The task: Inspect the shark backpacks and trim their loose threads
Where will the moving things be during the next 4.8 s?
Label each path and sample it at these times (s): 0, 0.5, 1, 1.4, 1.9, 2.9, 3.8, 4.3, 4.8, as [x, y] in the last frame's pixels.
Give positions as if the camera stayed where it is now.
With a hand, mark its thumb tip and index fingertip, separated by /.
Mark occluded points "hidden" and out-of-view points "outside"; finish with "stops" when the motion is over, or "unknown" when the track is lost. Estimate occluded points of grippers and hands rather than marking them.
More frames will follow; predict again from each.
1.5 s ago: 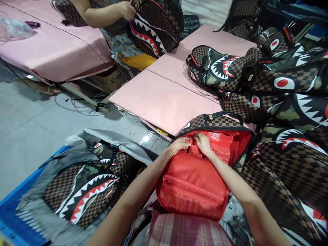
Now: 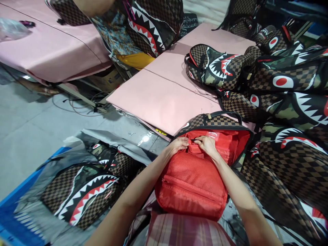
right hand: [195, 141]/[195, 139] [195, 140]/[194, 139] [197, 136]/[198, 134] [195, 139]/[196, 137] [195, 139]/[194, 137] [195, 138]/[194, 137] [194, 140]/[194, 138] [195, 138]/[194, 137] [194, 140]/[192, 139]

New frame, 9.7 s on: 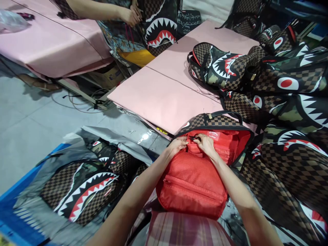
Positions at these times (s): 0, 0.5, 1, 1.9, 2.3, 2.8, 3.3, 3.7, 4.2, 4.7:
small black thread snips: [195, 138] [196, 137] [210, 141] [211, 144] [211, 144] [199, 153] [197, 138] [196, 137] [196, 139] [195, 135]
left hand: [188, 143]/[189, 139] [189, 143]/[188, 139] [190, 133]/[191, 133] [193, 143]/[197, 140] [189, 145]/[197, 138] [195, 141]/[194, 141] [190, 144]/[193, 139] [188, 144]/[191, 138] stops
right hand: [195, 139]/[195, 137] [196, 138]/[196, 137] [205, 142]/[205, 143] [208, 145]/[207, 147] [208, 145]/[207, 146] [203, 151]/[197, 145] [199, 141]/[193, 136] [197, 139]/[190, 137] [197, 140]/[191, 140] [194, 137]/[191, 136]

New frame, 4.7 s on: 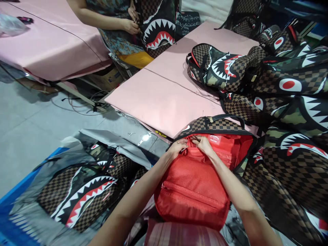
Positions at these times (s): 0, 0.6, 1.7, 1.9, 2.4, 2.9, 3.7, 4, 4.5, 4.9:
small black thread snips: [195, 139] [195, 142] [193, 141] [193, 142] [197, 142] [196, 142] [191, 141] [203, 137] [199, 141] [192, 140]
right hand: [194, 140]/[191, 139] [195, 142]/[193, 141] [193, 142]/[190, 141] [194, 143]/[192, 143] [198, 144]/[199, 141] [196, 143]/[196, 142] [191, 143]/[188, 140] [198, 137]/[195, 138] [194, 141]/[193, 145] [192, 142]/[190, 143]

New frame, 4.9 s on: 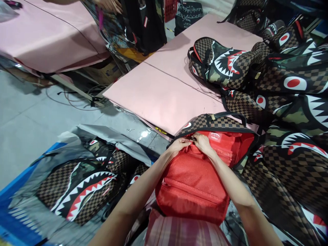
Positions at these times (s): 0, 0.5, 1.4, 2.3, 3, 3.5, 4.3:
small black thread snips: [193, 138] [200, 136] [193, 137] [193, 157] [192, 144] [192, 137] [195, 137]
right hand: [193, 140]/[191, 140] [196, 136]/[196, 139] [195, 140]/[192, 139] [197, 154]/[191, 153] unknown

